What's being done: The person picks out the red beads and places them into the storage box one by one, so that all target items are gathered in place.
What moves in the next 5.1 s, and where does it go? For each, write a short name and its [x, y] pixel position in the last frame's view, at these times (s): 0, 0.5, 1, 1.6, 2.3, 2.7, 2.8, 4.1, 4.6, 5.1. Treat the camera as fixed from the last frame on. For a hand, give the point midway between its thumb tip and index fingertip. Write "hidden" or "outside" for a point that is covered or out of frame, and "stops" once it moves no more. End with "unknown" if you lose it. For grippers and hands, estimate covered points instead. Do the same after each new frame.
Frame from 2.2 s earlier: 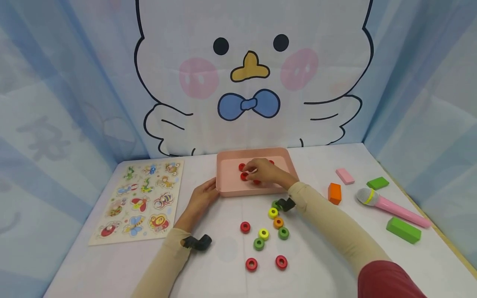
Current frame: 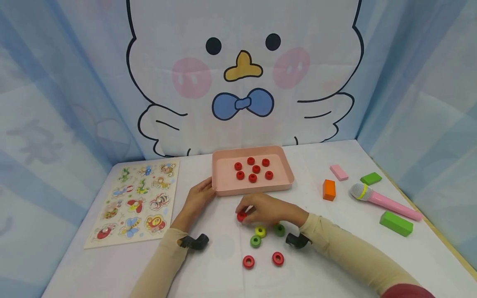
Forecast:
red bead: [241, 217] [233, 189] [228, 179] stops
right hand: [241, 218] [233, 190] [227, 181] [229, 181] [230, 180] [236, 180] [237, 181] [275, 241] [280, 256] [279, 257]

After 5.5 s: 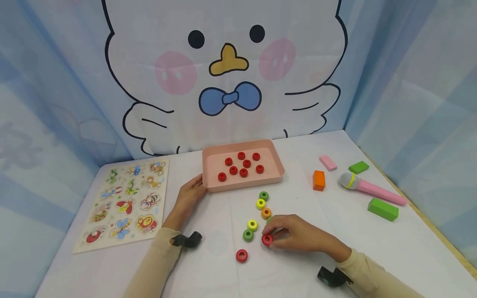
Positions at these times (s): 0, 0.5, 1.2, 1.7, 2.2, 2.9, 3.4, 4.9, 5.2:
red bead: [267, 240] [256, 216] [238, 187] [227, 169] [222, 165] stops
right hand: [267, 240] [256, 216] [239, 187] [228, 168] [222, 164] [221, 167] [222, 166] [239, 232] [240, 249]

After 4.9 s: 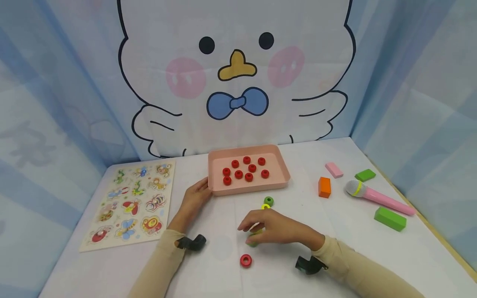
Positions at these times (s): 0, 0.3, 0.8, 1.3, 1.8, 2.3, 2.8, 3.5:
red bead: [245, 261] [245, 261] [245, 261] [243, 239] [234, 192] [231, 174] [225, 160] [223, 161]
right hand: [244, 236] [245, 253] [245, 262] [244, 238] [236, 191] [232, 175] [226, 159] [223, 160]

